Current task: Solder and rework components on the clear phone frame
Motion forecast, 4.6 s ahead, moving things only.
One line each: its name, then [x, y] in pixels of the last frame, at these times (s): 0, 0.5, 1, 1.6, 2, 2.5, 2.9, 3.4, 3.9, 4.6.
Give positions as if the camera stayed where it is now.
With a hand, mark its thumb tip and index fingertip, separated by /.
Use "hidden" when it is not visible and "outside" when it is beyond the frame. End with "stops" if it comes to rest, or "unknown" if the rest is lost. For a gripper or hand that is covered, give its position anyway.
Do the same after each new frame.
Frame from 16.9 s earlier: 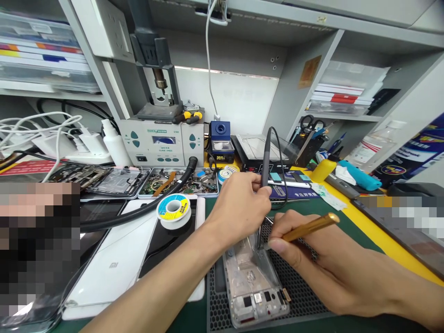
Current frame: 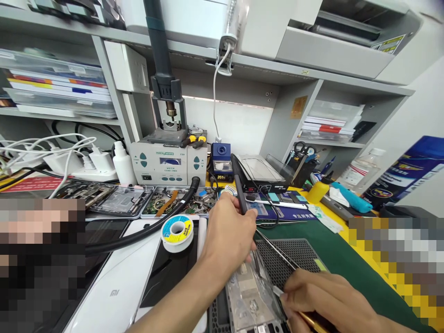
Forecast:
black soldering iron: [243, 207] [244, 207] [244, 206] [247, 222] [248, 222] [246, 222] stops
gold-handled craft knife: hidden hidden [313, 318] [332, 312] [317, 324] [315, 327] [315, 326] [319, 325] [321, 324] [315, 326]
left hand: [252, 210]/[246, 207] [253, 211]/[247, 207] [252, 210]/[247, 207] [246, 214]/[251, 217] [246, 215]/[254, 217] [247, 215]/[250, 219] [246, 216]/[249, 219] [247, 216]/[250, 221] [245, 215]/[248, 221] [243, 217]/[249, 220]

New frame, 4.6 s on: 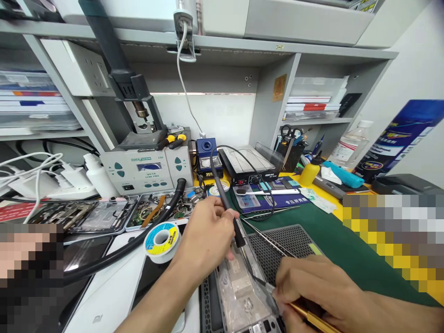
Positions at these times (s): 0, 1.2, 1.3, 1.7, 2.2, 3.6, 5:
black soldering iron: [232, 219] [235, 219] [235, 219] [236, 219] [236, 218] [245, 211] [248, 211]
gold-handled craft knife: [310, 318] [311, 320] [311, 319] [312, 319] [313, 318] [323, 313] [323, 312]
left hand: [231, 214]/[238, 216] [234, 211]/[240, 213] [234, 212]/[240, 213] [236, 209]/[240, 213] [237, 210]/[240, 213] [250, 207]/[258, 205] [253, 206]/[260, 203]
right hand: [293, 296]/[286, 317] [295, 294]/[285, 314] [296, 295]/[286, 314] [300, 297]/[289, 313] [302, 301]/[293, 317] [302, 286]/[287, 303] [302, 284]/[292, 309]

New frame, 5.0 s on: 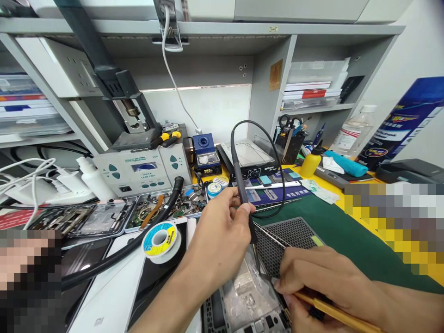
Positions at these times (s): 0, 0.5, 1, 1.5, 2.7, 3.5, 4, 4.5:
black soldering iron: [246, 207] [247, 208] [247, 208] [246, 207] [246, 207] [241, 212] stops
gold-handled craft knife: [326, 308] [328, 309] [328, 309] [327, 308] [329, 310] [330, 306] [360, 299] [335, 303]
left hand: [251, 202]/[259, 198] [253, 202]/[260, 196] [252, 203]/[260, 197] [251, 203]/[260, 198] [253, 202]/[259, 200] [246, 204]/[248, 205] [244, 207]/[242, 199] [245, 207]/[246, 199]
right hand: [304, 280]/[294, 306] [308, 279]/[296, 302] [306, 283]/[291, 306] [290, 284]/[285, 301] [306, 280]/[289, 297] [304, 278]/[290, 296] [300, 274]/[297, 285] [301, 277]/[290, 290]

